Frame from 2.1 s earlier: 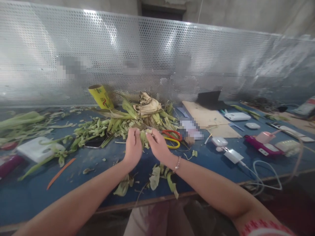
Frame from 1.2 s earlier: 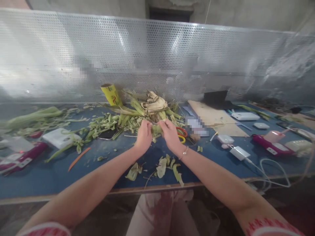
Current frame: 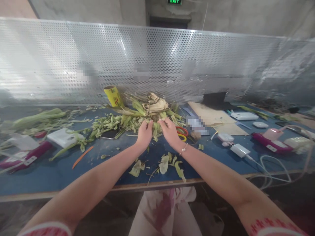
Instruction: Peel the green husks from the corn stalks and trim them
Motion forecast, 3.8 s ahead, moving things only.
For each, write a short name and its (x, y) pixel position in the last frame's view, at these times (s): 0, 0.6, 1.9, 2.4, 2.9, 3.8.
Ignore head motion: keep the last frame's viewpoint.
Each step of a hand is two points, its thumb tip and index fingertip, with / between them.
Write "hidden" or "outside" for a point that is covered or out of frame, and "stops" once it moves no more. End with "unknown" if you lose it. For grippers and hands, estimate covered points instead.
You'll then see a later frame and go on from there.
green corn husk strip: (156, 128) (158, 126) (158, 129) (154, 135) (151, 137) (154, 137)

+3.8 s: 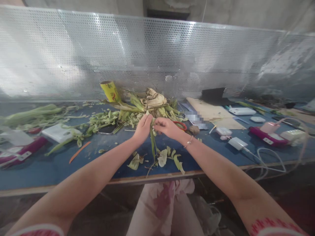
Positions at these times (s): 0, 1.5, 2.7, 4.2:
green corn husk strip: (152, 131) (155, 121) (162, 119) (158, 117)
left hand: (152, 115)/(152, 121) (150, 115)/(150, 121) (157, 126)/(158, 123) (157, 117)/(156, 121)
right hand: (151, 127)/(156, 129) (160, 115)/(159, 117) (167, 110)/(168, 114) (161, 115)/(163, 119)

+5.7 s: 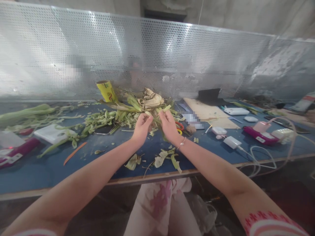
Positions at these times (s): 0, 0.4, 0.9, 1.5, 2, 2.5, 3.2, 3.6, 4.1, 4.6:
left hand: (153, 117)/(150, 119) (157, 122)/(152, 125) (155, 119)/(150, 123) (155, 120)/(150, 123) (155, 119)/(150, 123) (154, 120)/(151, 123) (154, 121)/(151, 121) (153, 122)/(152, 122) (151, 123)/(153, 121) (155, 123)/(154, 120)
right hand: (160, 112)/(163, 119) (158, 114)/(162, 118) (157, 122)/(158, 123) (155, 120)/(159, 124) (154, 121)/(157, 124) (157, 119)/(158, 119) stops

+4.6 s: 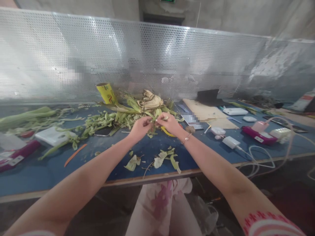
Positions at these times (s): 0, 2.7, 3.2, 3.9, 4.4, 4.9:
green corn husk strip: (154, 121) (144, 117) (144, 118) (149, 121) (151, 119) (153, 121)
left hand: (154, 124)/(154, 121) (151, 119)/(146, 124) (152, 119)/(146, 124) (149, 117)/(145, 121) (152, 123)/(151, 123) (154, 124)/(153, 125)

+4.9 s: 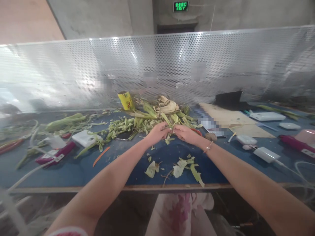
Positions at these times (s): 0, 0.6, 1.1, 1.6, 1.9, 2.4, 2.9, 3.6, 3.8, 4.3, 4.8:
left hand: (173, 129)/(171, 131) (172, 129)/(172, 130) (175, 129)/(171, 129) (173, 132)/(173, 131) (173, 132)/(172, 132) (173, 132)/(175, 132) (172, 132)/(174, 131) (175, 132)/(174, 122) (172, 129)/(173, 123) (170, 126)/(169, 120) (171, 125)/(172, 131)
right hand: (172, 131)/(176, 134) (173, 128)/(174, 132) (177, 121)/(175, 125) (174, 124)/(176, 129) (176, 123)/(176, 128) (178, 120)/(176, 125) (179, 119)/(178, 125) (174, 123)/(175, 127) (174, 122)/(174, 125) (173, 122)/(176, 125) (171, 125)/(171, 128)

